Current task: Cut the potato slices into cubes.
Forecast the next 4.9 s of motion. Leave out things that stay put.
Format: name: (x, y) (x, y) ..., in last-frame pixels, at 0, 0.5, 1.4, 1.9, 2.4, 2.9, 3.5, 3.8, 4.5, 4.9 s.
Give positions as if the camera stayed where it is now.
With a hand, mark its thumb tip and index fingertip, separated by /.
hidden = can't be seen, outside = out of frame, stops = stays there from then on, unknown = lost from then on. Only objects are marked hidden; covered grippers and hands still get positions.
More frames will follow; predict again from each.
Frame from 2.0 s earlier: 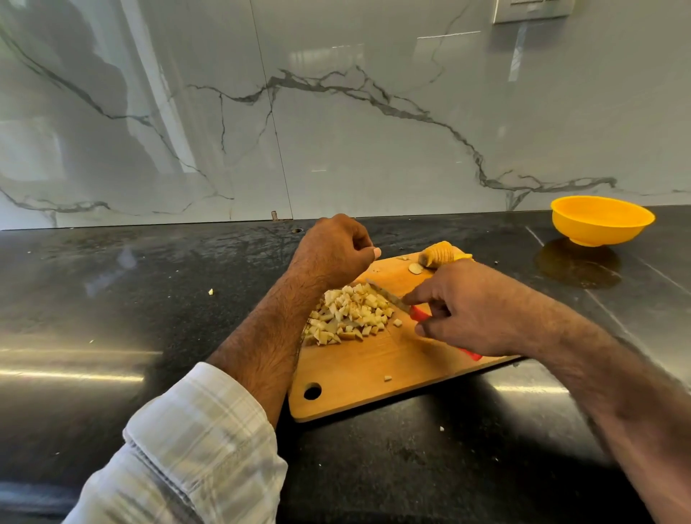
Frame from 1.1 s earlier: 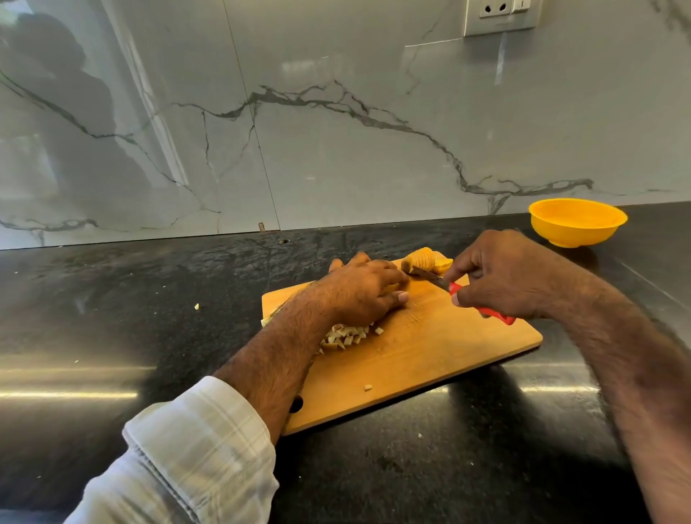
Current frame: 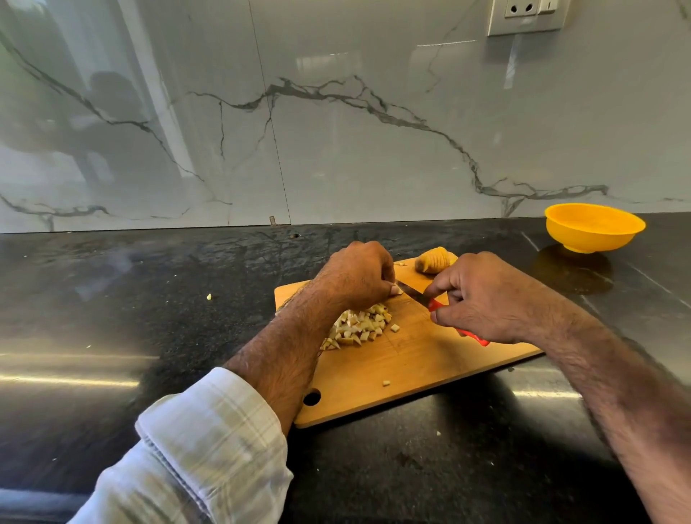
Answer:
small knife with red handle: (434, 306) (423, 309) (426, 299) (426, 305) (424, 307) (443, 277) (452, 296) (437, 300) (426, 295) (425, 311)
right hand: (429, 311)/(416, 292) (420, 314)/(412, 306) (425, 303)/(415, 291) (422, 309)/(409, 292) (425, 315)/(414, 303) (435, 283)/(426, 259) (443, 298)/(433, 281) (429, 303)/(418, 286) (421, 301)/(417, 295) (422, 316)/(410, 305)

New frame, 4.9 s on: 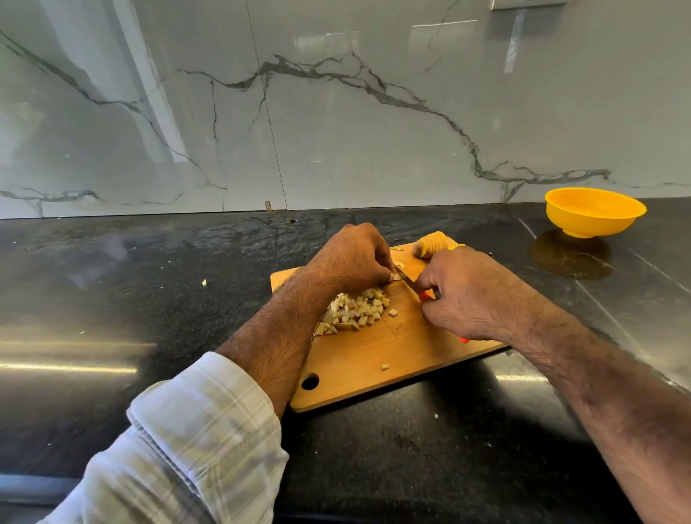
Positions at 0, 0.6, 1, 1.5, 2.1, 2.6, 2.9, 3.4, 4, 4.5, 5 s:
small knife with red handle: (423, 295) (422, 279) (419, 300) (443, 269) (428, 288) (425, 286) (441, 284) (425, 281) (426, 289) (433, 292) (438, 295)
wooden cutting board: (401, 319) (401, 319) (401, 319) (401, 319) (401, 319) (401, 319) (401, 319) (401, 319) (400, 316) (404, 302) (413, 299)
left hand: (390, 272)/(391, 269) (388, 273)/(385, 271) (385, 273)/(383, 272) (384, 265)/(395, 244) (376, 263)/(386, 249) (380, 265)/(381, 265) (366, 241)/(362, 243) (361, 232)/(357, 237) (342, 253)/(345, 233) (354, 248)/(352, 222) (381, 228)/(366, 217)
right hand: (420, 300)/(409, 289) (418, 283)/(410, 268) (418, 306)/(402, 287) (438, 274)/(431, 259) (426, 292)/(412, 277) (422, 286)/(410, 272) (437, 287)/(423, 271) (422, 287)/(410, 269) (422, 293)/(412, 278) (428, 296)/(420, 279) (431, 302)/(430, 283)

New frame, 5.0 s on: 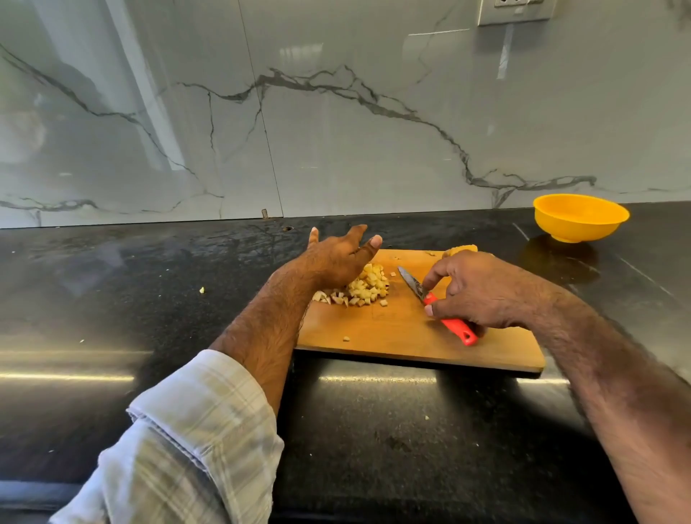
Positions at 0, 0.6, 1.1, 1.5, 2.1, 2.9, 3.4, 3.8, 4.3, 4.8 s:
small knife with red handle: (430, 300) (452, 262) (482, 238) (478, 236) (445, 287) (436, 286) (433, 293) (428, 281) (426, 286) (426, 290)
round yellow potato slice: hidden hidden hidden (437, 251) (390, 257) (408, 273) stops
left hand: (375, 235)/(361, 224) (375, 236)/(363, 220) (437, 267)/(436, 238) (442, 264)/(437, 251) (411, 269)/(408, 267) (404, 275)/(404, 270) (400, 272)/(406, 268) stops
right hand: (423, 307)/(423, 289) (453, 268)/(453, 262) (476, 238)/(482, 241) (472, 238)/(480, 241) (440, 292)/(440, 279) (431, 288)/(421, 268) (432, 297)/(419, 283) (424, 284)/(420, 282) (423, 288)/(418, 286) (422, 293)/(415, 285)

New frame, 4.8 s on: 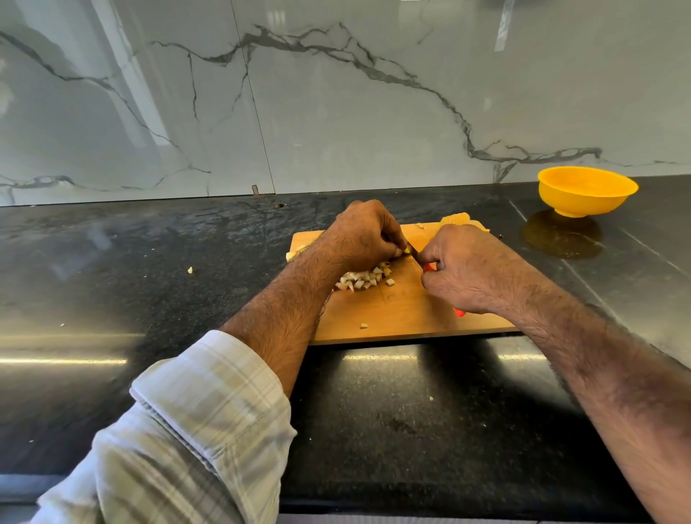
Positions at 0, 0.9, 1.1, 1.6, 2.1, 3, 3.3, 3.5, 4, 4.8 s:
small knife with red handle: (428, 267) (420, 269) (414, 269) (419, 260) (421, 264) (437, 260) (445, 255) (432, 261) (428, 264) (429, 270)
left hand: (397, 248)/(403, 244) (393, 249)/(398, 245) (393, 249)/(398, 246) (388, 245)/(391, 244) (395, 251)/(396, 250) (406, 251)/(416, 230) (407, 249)/(412, 232) (409, 250)/(414, 240) (407, 249)/(411, 240) (409, 247)/(409, 246)
right hand: (423, 271)/(415, 263) (412, 277)/(410, 265) (407, 277)/(408, 267) (417, 263)/(409, 259) (414, 267)/(413, 260) (431, 263)/(430, 258) (434, 258)/(435, 250) (428, 263)/(431, 265) (418, 266)/(421, 258) (434, 278)/(424, 279)

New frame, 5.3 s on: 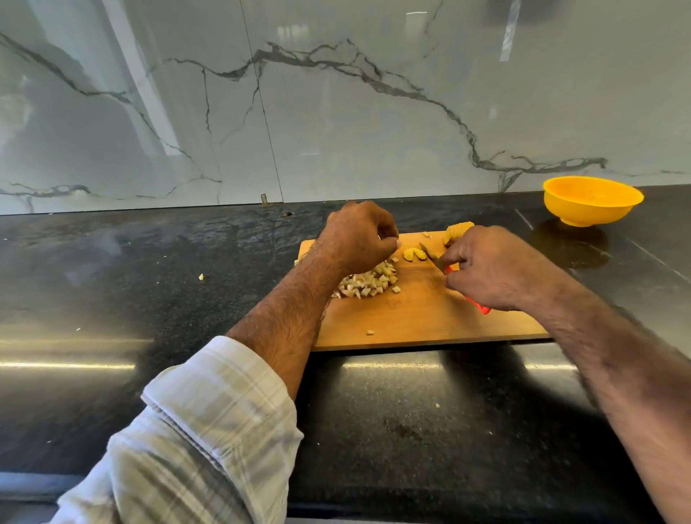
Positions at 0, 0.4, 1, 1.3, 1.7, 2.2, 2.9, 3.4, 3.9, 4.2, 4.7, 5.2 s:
small knife with red handle: (449, 270) (436, 265) (491, 221) (489, 220) (484, 220) (484, 224) (466, 248) (458, 271) (448, 269) (445, 269) (444, 271) (440, 275)
round yellow potato slice: hidden hidden hidden hidden (444, 235) (446, 238) (435, 227) (424, 260) stops
left hand: (397, 239)/(395, 240) (372, 215)/(368, 218) (414, 233)/(408, 228) (451, 251)/(453, 214) (457, 248)/(455, 224) (459, 250)/(452, 232) (429, 233)/(430, 222) (418, 255)/(425, 239) (416, 267)/(421, 243) (418, 263)/(415, 253) stops
right hand: (447, 273)/(440, 269) (431, 270)/(420, 253) (489, 218)/(487, 210) (488, 214)/(488, 206) (485, 215)/(484, 203) (482, 218)/(485, 206) (465, 248)/(464, 238) (450, 278)/(456, 261) (446, 267)/(442, 252) (443, 273)/(439, 265) (441, 274)/(439, 270) (436, 282)/(436, 272)

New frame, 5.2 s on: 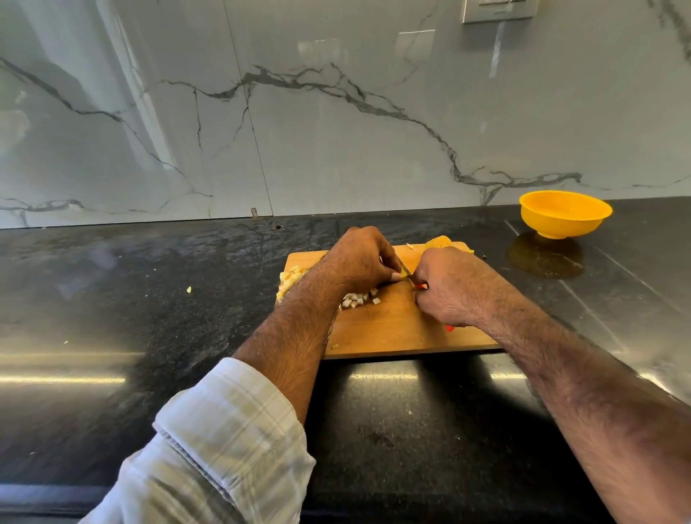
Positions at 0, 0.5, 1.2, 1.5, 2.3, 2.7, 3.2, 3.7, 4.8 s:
small knife with red handle: (419, 286) (416, 284) (413, 274) (410, 285) (432, 269) (430, 278) (426, 282) (424, 279) (417, 280)
left hand: (397, 273)/(398, 269) (395, 273)/(394, 269) (388, 272)/(388, 267) (388, 274)/(391, 271) (393, 274)/(415, 251) (402, 273)/(410, 255) (402, 269)/(396, 262) (398, 268)/(395, 263) (394, 269)/(390, 268)
right hand: (414, 293)/(415, 283) (412, 287)/(413, 284) (412, 277)/(419, 284) (406, 288)/(410, 288) (426, 271)/(427, 268) (422, 279)/(424, 269) (423, 287)/(419, 278) (416, 279)/(414, 269) (409, 282)/(412, 279)

